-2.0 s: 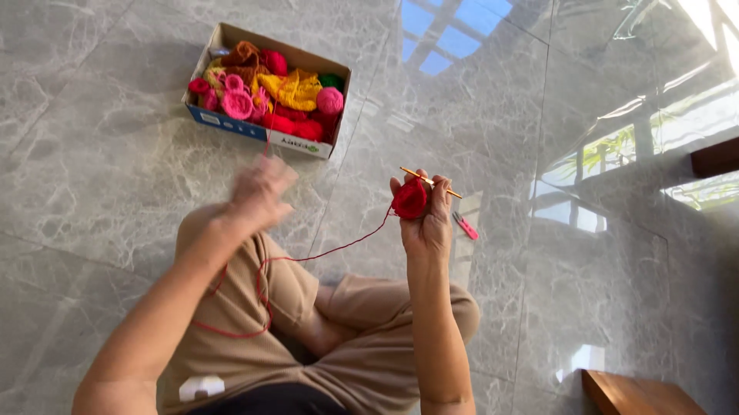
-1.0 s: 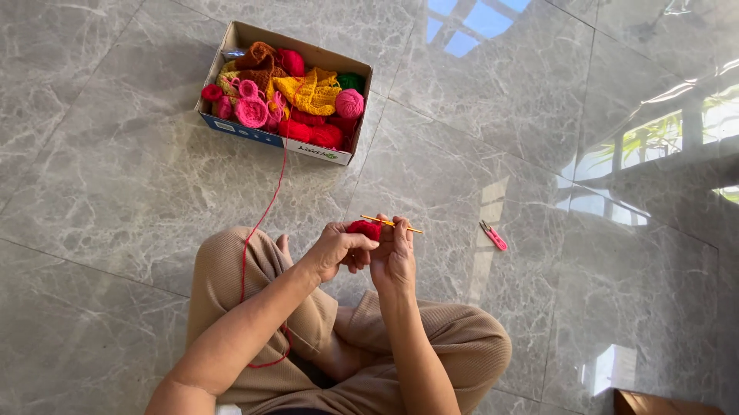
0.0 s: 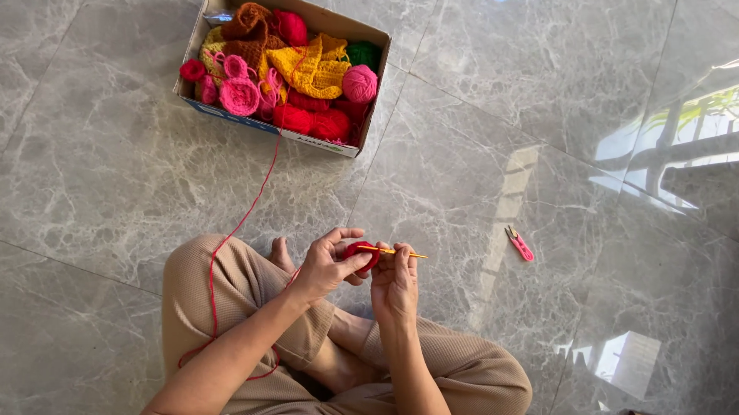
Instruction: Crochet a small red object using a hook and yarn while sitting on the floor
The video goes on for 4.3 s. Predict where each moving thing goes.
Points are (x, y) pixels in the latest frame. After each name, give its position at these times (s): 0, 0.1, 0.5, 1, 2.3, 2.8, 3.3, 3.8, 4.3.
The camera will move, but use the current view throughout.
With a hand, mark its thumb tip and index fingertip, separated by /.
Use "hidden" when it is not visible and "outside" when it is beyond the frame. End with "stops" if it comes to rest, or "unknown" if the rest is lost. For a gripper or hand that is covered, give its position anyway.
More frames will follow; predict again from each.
small red crochet piece: (361, 255) (364, 253) (360, 256) (356, 261) (199, 321) (172, 364) (166, 398) (255, 306) (356, 252)
gold crochet hook: (391, 251) (391, 251) (389, 253) (392, 256) (222, 326) (198, 368) (196, 409) (254, 272) (378, 244)
pink thread snips: (520, 244) (520, 244) (520, 244) (520, 244) (475, 224) (337, 253) (261, 304) (377, 224) (413, 243)
left hand: (370, 254)/(363, 240) (364, 246)/(368, 238) (364, 260)/(368, 240) (370, 270)/(374, 244) (194, 305)/(211, 304) (167, 353)/(188, 352) (157, 391)/(185, 387) (266, 284)/(276, 290) (363, 240)/(371, 237)
right hand: (409, 252)/(399, 248) (409, 252)/(400, 247) (407, 253)/(397, 249) (411, 254)/(401, 248) (468, 219)/(477, 222) (341, 256)/(331, 246) (258, 301)/(257, 279) (373, 226)/(378, 218) (384, 260)/(383, 228)

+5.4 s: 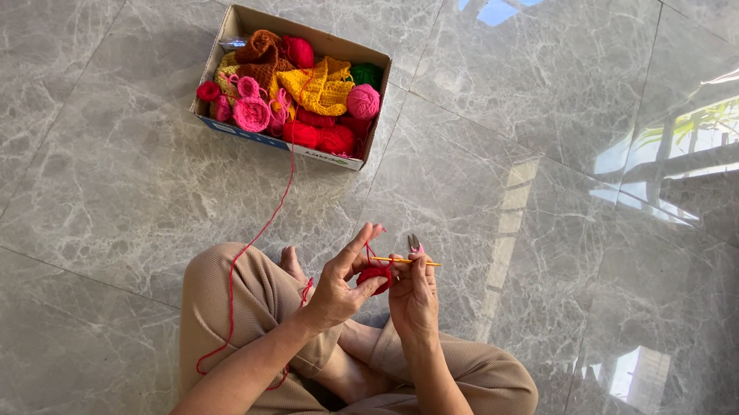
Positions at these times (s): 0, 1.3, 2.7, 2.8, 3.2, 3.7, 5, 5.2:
small red crochet piece: (375, 279) (364, 280) (361, 271) (360, 271) (361, 272) (361, 273) (356, 259) (358, 266)
gold crochet hook: (404, 261) (412, 275) (392, 274) (387, 277) (417, 264) (426, 254) (415, 269) (430, 268)
left hand: (385, 286)/(369, 226) (371, 287)/(383, 225) (371, 280)/(381, 251) (371, 281)/(382, 251) (379, 283)/(382, 254) (376, 284)/(379, 253) (372, 273)/(372, 248) (372, 278)/(376, 257)
right hand: (424, 262)/(414, 256) (427, 263)/(419, 265) (386, 275)/(383, 263) (386, 275)/(380, 267) (409, 269)/(404, 267) (413, 260)/(413, 256) (402, 273)/(402, 273) (431, 268)/(429, 273)

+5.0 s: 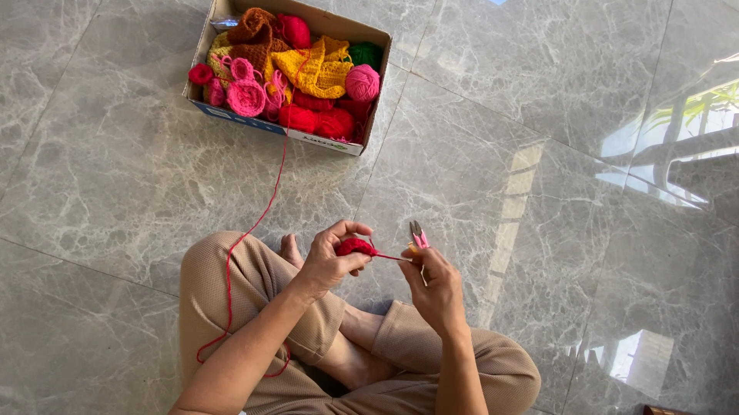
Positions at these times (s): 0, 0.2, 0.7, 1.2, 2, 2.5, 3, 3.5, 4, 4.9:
small red crochet piece: (356, 248) (358, 254) (376, 269) (372, 255) (381, 248) (383, 256) (380, 259) (384, 254) (388, 246) (396, 249)
gold crochet hook: (416, 258) (431, 257) (468, 255) (446, 255) (408, 256) (472, 234) (443, 243) (411, 253) (447, 268) (431, 283)
left hand: (372, 261)/(372, 236) (372, 267)/(376, 245) (373, 274)/(388, 253) (371, 257)/(373, 240) (384, 256)/(382, 245) (381, 258)/(382, 251) (387, 266)/(384, 254) (387, 258)/(390, 246) (384, 255)/(391, 238) (388, 262)/(393, 244)
right hand: (403, 262)/(403, 262) (432, 257)/(430, 262) (486, 243)/(480, 241) (415, 252)/(420, 245) (398, 250)/(401, 249) (450, 245)/(457, 233) (397, 251)/(395, 252) (408, 249)/(407, 251) (466, 270)/(441, 265) (419, 282)/(426, 276)

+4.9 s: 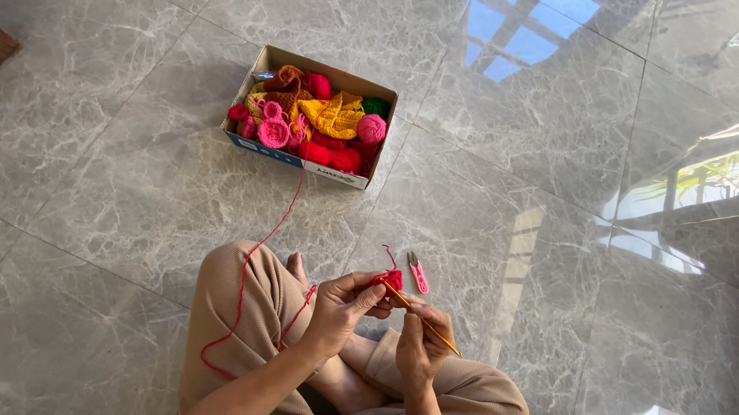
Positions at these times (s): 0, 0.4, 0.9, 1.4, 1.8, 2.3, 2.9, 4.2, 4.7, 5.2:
small red crochet piece: (389, 281) (387, 286) (382, 282) (386, 284) (389, 283) (391, 287) (384, 285) (391, 288) (394, 286) (387, 303)
gold crochet hook: (421, 318) (412, 319) (418, 338) (418, 336) (418, 336) (403, 346) (385, 341) (425, 320) (423, 326) (427, 326)
left hand: (381, 293)/(387, 277) (378, 295)/(386, 280) (378, 296)/(382, 278) (379, 296)/(384, 279) (383, 298)/(386, 282) (376, 284)/(386, 284) (367, 277)/(376, 277) (380, 301)/(391, 277) (388, 303)/(374, 291) (385, 305)/(395, 281)
right hand: (410, 317)/(417, 310) (397, 317)/(402, 314) (407, 328)/(410, 325) (405, 325)/(409, 322) (403, 324)/(405, 319) (389, 325)/(390, 325) (374, 328)/(369, 325) (412, 319)/(414, 309) (408, 321)/(411, 314) (408, 317)/(408, 308)

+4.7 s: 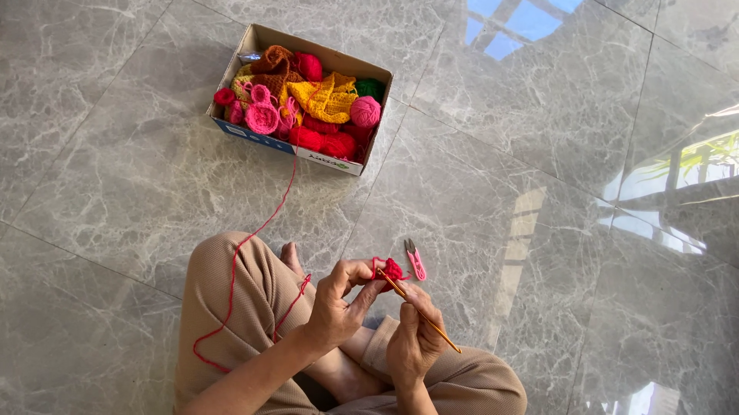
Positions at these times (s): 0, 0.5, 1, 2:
small red crochet piece: (389, 272) (383, 289) (374, 293) (352, 330)
gold crochet hook: (419, 311) (423, 311) (415, 292) (418, 323)
left hand: (384, 289)/(370, 278) (381, 291)/(391, 267) (371, 306)/(380, 256) (335, 316)/(381, 280)
right hand: (404, 306)/(407, 299) (404, 303)/(404, 294) (416, 295)/(411, 286) (407, 324)/(406, 323)

